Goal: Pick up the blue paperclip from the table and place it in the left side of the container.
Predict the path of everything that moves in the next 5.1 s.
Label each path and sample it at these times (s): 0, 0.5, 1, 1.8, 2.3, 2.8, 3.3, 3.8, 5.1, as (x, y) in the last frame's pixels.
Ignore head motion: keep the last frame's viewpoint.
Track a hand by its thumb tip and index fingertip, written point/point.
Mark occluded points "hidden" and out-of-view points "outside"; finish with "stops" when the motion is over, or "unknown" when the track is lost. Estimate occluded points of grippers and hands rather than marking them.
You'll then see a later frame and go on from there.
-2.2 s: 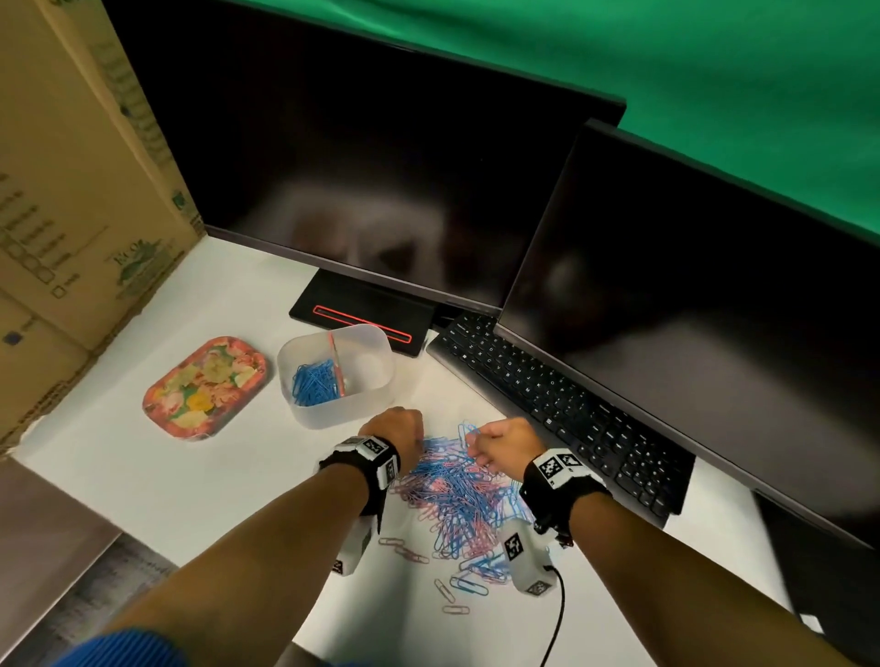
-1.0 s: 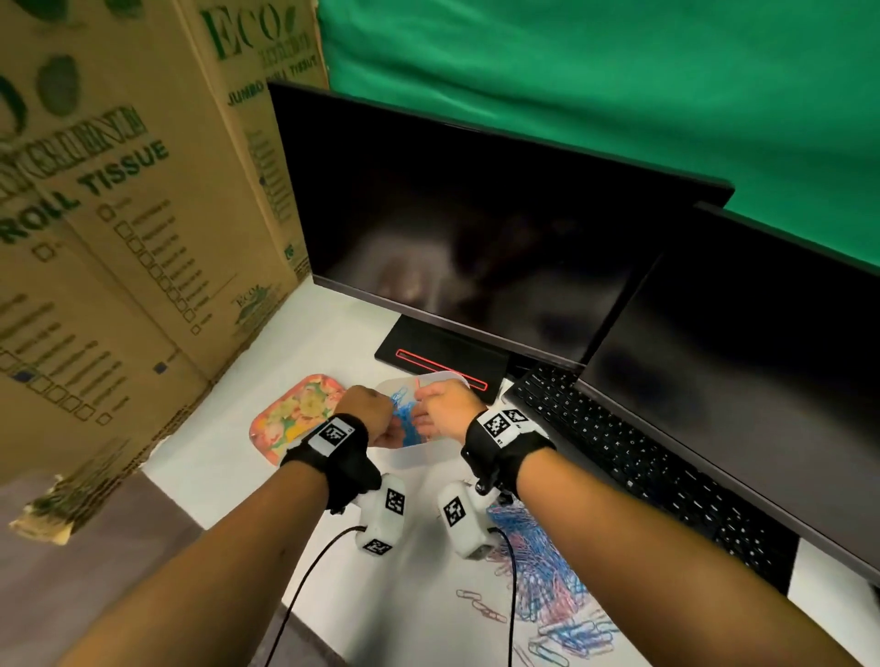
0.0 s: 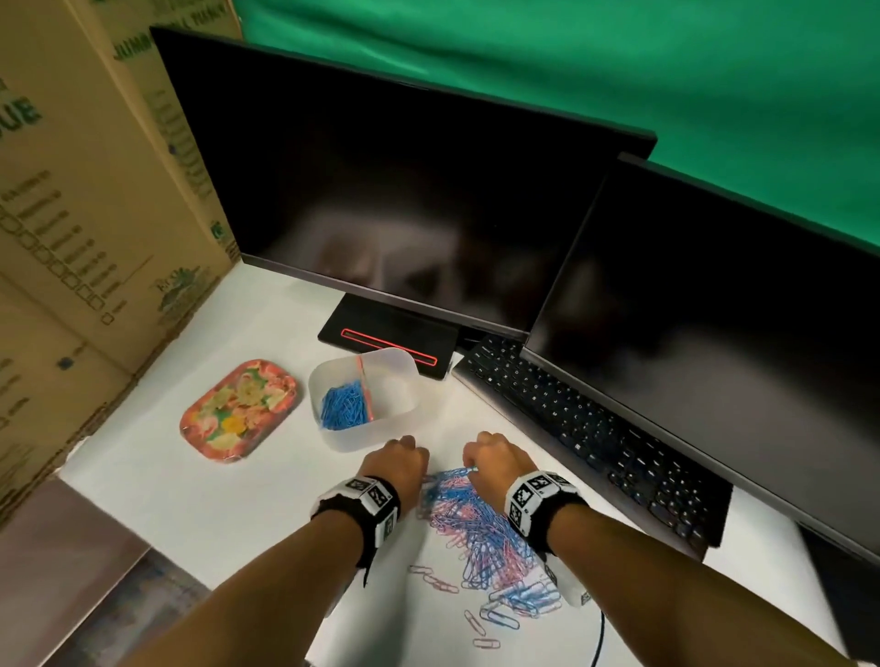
blue paperclip: hidden (475, 454) (492, 436) (512, 487) (499, 471) (512, 481) (503, 490) hidden hidden
left hand: (411, 474)/(416, 463) (412, 477)/(427, 469) (422, 471)/(433, 476) (415, 519)/(417, 524) (428, 518)/(416, 520) (428, 498)/(425, 477) (434, 497)/(444, 499) (431, 489)/(444, 482) (320, 376)/(327, 378)
right hand: (483, 463)/(470, 458) (485, 471)/(490, 470) (496, 458)/(503, 455) (497, 473)/(491, 478) (511, 491)/(519, 493) (499, 492)/(493, 491) (496, 495)/(498, 506) (485, 498)/(491, 489) (353, 380)/(345, 379)

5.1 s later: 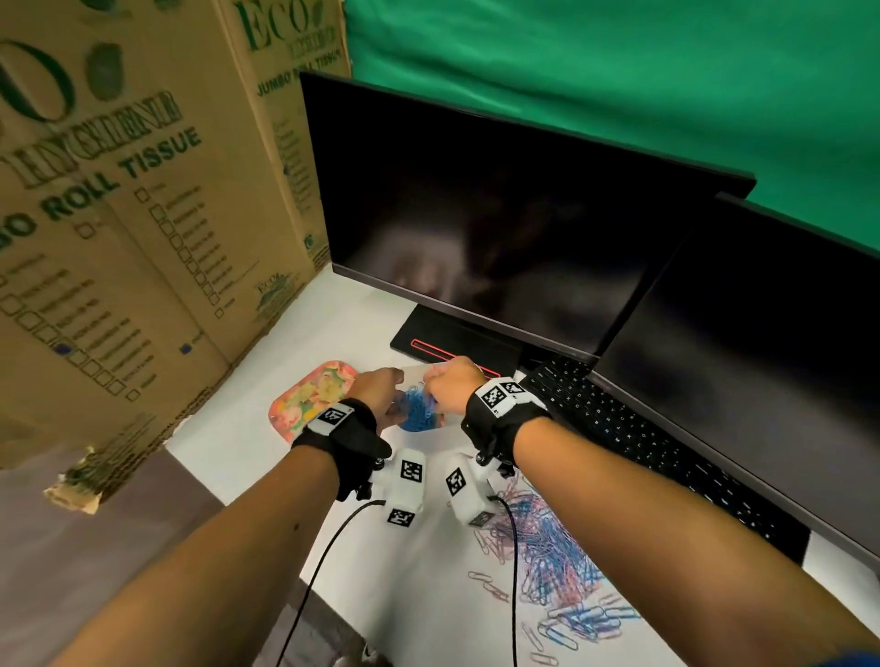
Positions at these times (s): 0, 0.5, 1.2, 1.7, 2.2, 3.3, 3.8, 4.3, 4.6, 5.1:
small bunch of blue paperclips: hidden hidden hidden hidden hidden (586, 505) (625, 528) hidden hidden hidden
left hand: (401, 380)/(407, 383) (455, 443)/(459, 445) (479, 497)/(476, 498) (478, 500)/(498, 499) (499, 458)/(490, 484) (488, 483)/(512, 482) (527, 456)/(527, 486) (528, 486)/(533, 476) (526, 488)/(525, 483) (525, 490)/(529, 492)
right hand: (430, 386)/(420, 385) (526, 435)/(510, 435) (540, 520)/(516, 507) (548, 501)/(541, 504) (573, 481)/(566, 483) (579, 490)/(564, 480) (605, 497)/(601, 510) (610, 532)/(622, 544) (616, 541)/(619, 542) (595, 544)/(614, 547)

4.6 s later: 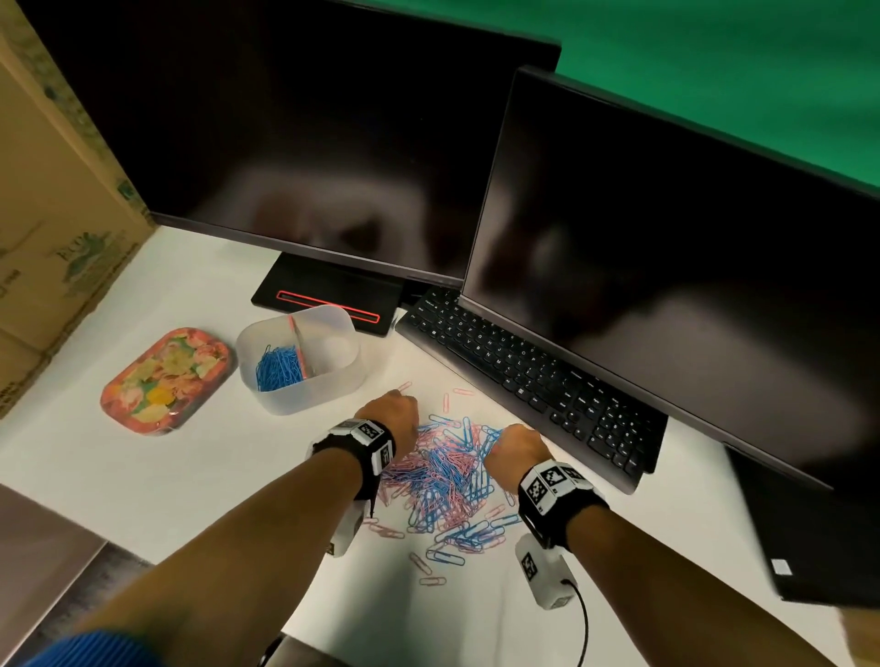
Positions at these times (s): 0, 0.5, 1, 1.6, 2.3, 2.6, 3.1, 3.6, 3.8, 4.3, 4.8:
small bunch of blue paperclips: hidden hidden (506, 447) (301, 330) hidden hidden hidden hidden hidden hidden hidden
left hand: (410, 425)/(411, 421) (403, 428)/(404, 429) (379, 419)/(384, 415) (244, 344)/(260, 350) (270, 339)/(285, 341) (373, 451)/(384, 449) (390, 459)/(395, 457) (362, 435)/(359, 443) (352, 422)/(347, 431) (383, 460)/(391, 455) (377, 454)/(385, 446)
right hand: (498, 458)/(500, 457) (479, 464)/(498, 463) (487, 453)/(488, 461) (290, 349)/(296, 352) (360, 337)/(346, 332) (474, 447)/(467, 457) (445, 481)/(448, 470) (458, 471)/(457, 469) (445, 463)/(442, 446) (454, 454)/(459, 460) (457, 460)/(460, 460)

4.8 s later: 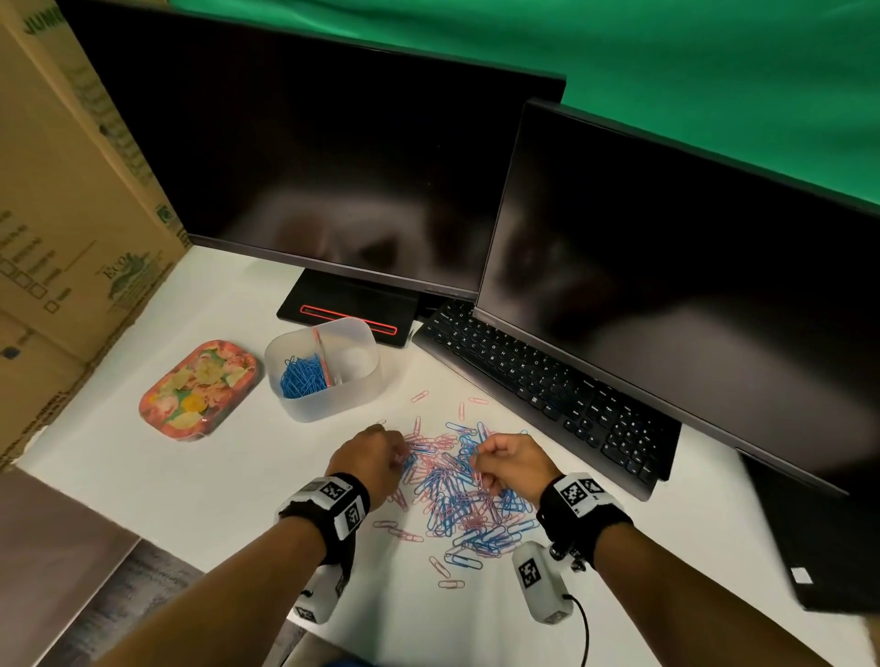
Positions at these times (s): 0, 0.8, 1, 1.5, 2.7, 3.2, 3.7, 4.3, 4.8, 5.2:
small bunch of blue paperclips: hidden (408, 435) (402, 429) (312, 378) hidden hidden hidden hidden hidden hidden
left hand: (396, 460)/(404, 452) (405, 443)/(414, 430) (402, 423)/(415, 417) (292, 345)/(328, 355) (410, 467)/(417, 470) (403, 484)/(417, 454) (422, 453)/(420, 463) (416, 468)/(420, 471) (405, 455)/(419, 446) (419, 469)/(426, 481)
right hand: (473, 465)/(476, 464) (443, 445)/(449, 447) (424, 431)/(424, 433) (453, 407)/(450, 411) (463, 506)/(457, 503) (477, 488)/(468, 479) (459, 464)/(457, 469) (466, 471)/(459, 478) (480, 459)/(461, 440) (461, 461)/(462, 470)

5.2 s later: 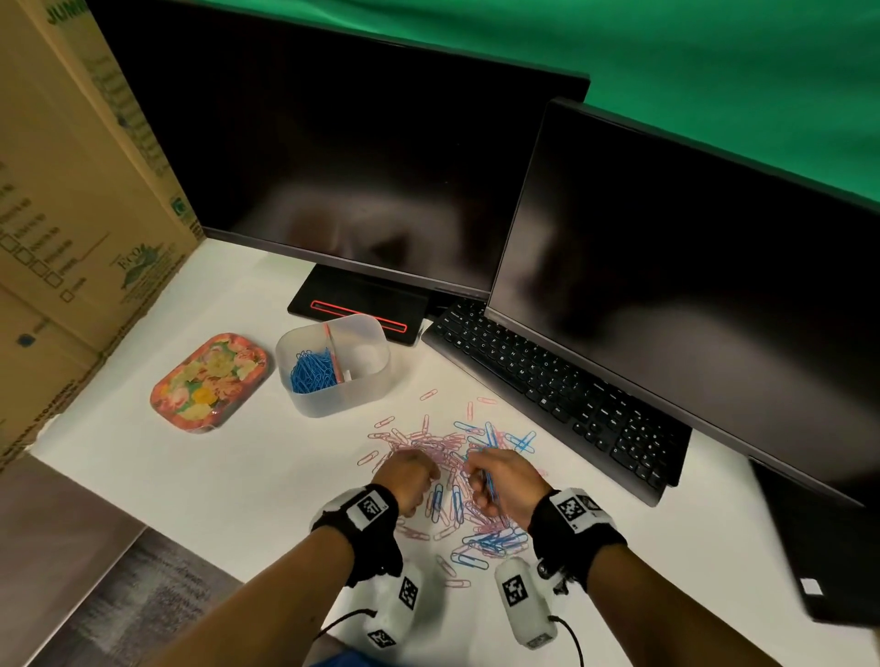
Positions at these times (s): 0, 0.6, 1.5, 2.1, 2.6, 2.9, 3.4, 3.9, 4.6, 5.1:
left hand: (427, 467)/(434, 479) (431, 478)/(430, 484) (382, 392)/(411, 395) (295, 307)/(321, 324) (412, 438)/(429, 433) (418, 445)/(423, 439) (415, 443)/(415, 437) (407, 441)/(416, 425) (412, 420)/(420, 412) (405, 439)/(410, 437)
right hand: (469, 460)/(470, 470) (462, 488)/(466, 495) (415, 385)/(409, 386) (521, 438)/(505, 442) (477, 433)/(468, 426) (483, 440)/(467, 433) (476, 449)/(463, 440) (461, 444)/(458, 434) (475, 418)/(479, 417) (526, 430)/(515, 424)

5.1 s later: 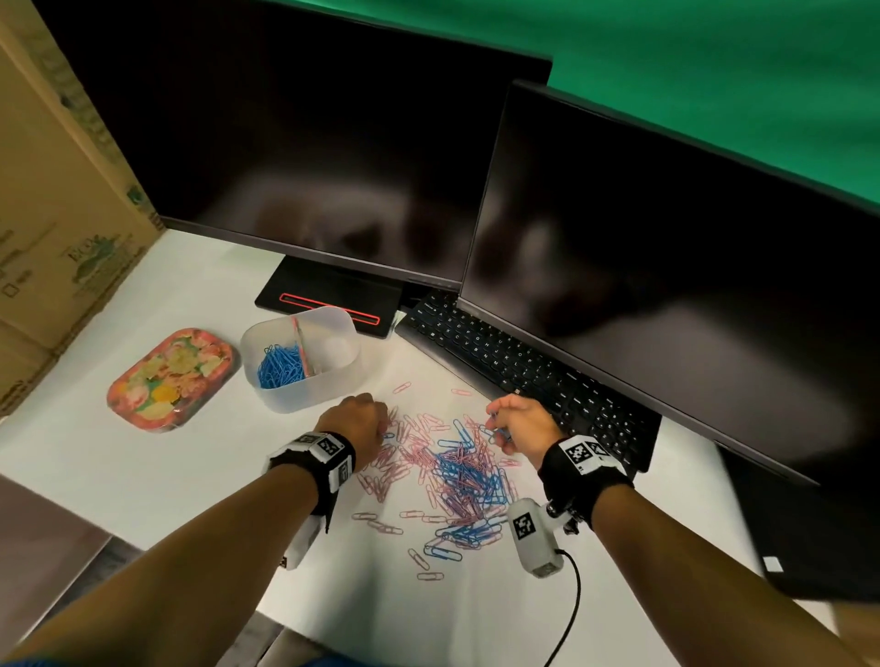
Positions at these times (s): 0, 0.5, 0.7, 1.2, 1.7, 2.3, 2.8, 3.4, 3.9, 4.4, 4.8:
small bunch of blue paperclips: hidden hidden hidden hidden (452, 426) (510, 435) hidden hidden hidden (528, 442) (530, 450)
left hand: (378, 434)/(383, 431) (376, 430)/(391, 412) (377, 438)/(395, 407) (379, 425)/(393, 419) (381, 429)/(389, 423) (385, 428)/(388, 426) (384, 425)/(403, 405) (438, 435)/(447, 434) (429, 449)/(434, 441) (428, 440)/(431, 433) (429, 440)/(437, 440)
right hand: (499, 421)/(487, 415) (456, 443)/(461, 434) (457, 443)/(460, 436) (465, 446)/(450, 429) (454, 430)/(449, 432) (499, 414)/(498, 422) (504, 431)/(493, 424) (531, 441)/(511, 425) (527, 444)/(513, 435) (516, 441)/(515, 440) (521, 436)/(518, 435)

